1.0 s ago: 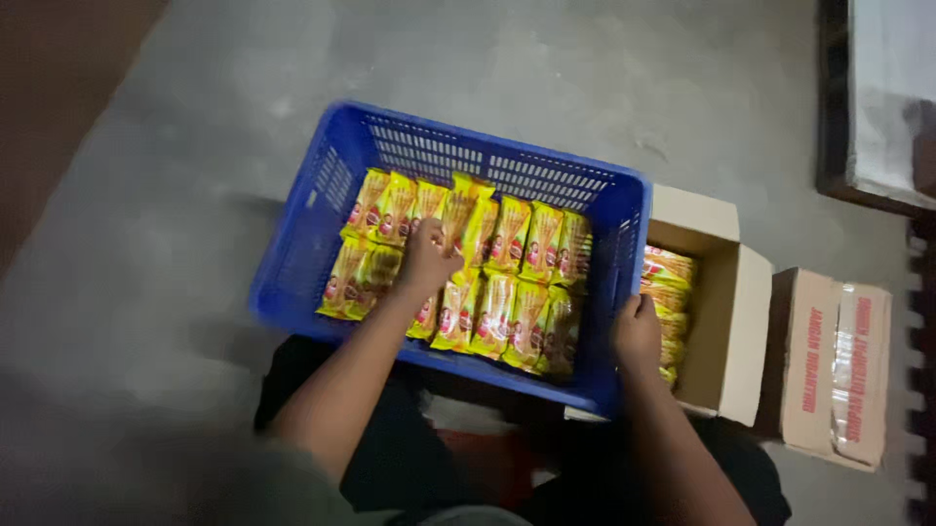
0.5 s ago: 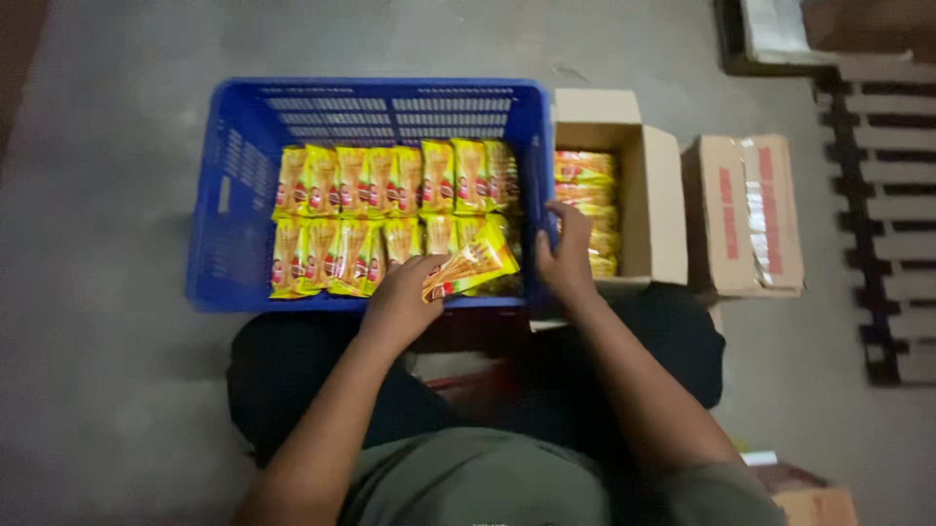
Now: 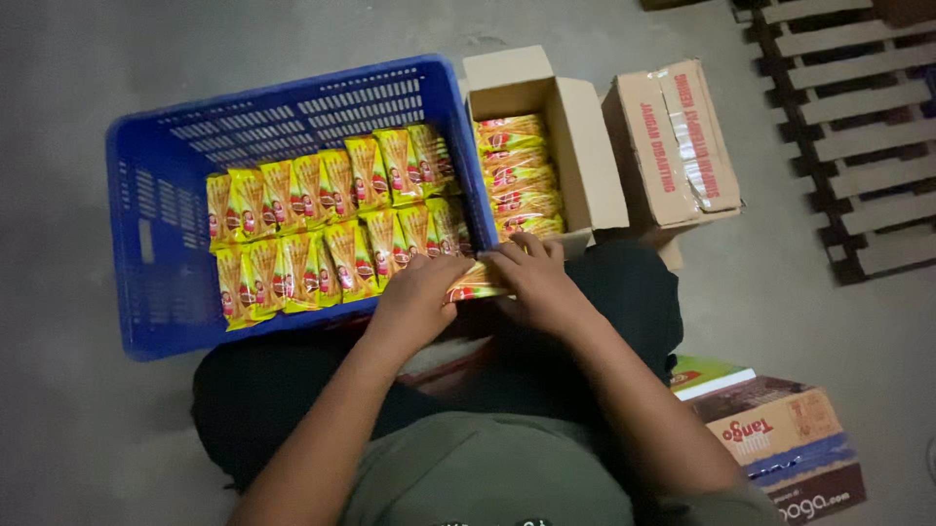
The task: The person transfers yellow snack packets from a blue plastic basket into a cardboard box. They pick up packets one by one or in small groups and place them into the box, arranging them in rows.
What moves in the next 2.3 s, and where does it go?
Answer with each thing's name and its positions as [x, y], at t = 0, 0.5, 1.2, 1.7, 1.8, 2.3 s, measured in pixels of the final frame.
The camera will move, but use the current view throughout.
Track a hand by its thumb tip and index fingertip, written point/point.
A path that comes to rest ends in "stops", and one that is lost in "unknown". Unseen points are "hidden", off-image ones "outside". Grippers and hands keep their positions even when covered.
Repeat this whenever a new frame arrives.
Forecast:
yellow snack packet: [478, 279] [530, 220] [511, 169] [508, 163] stops
left hand: [448, 305]/[473, 265] [433, 304]/[422, 256] [423, 301]/[422, 285] stops
right hand: [500, 302]/[486, 262] [566, 245]/[568, 223] [537, 166]/[525, 146] [498, 165]/[532, 138] [491, 167]/[537, 141] [484, 162]/[529, 138]

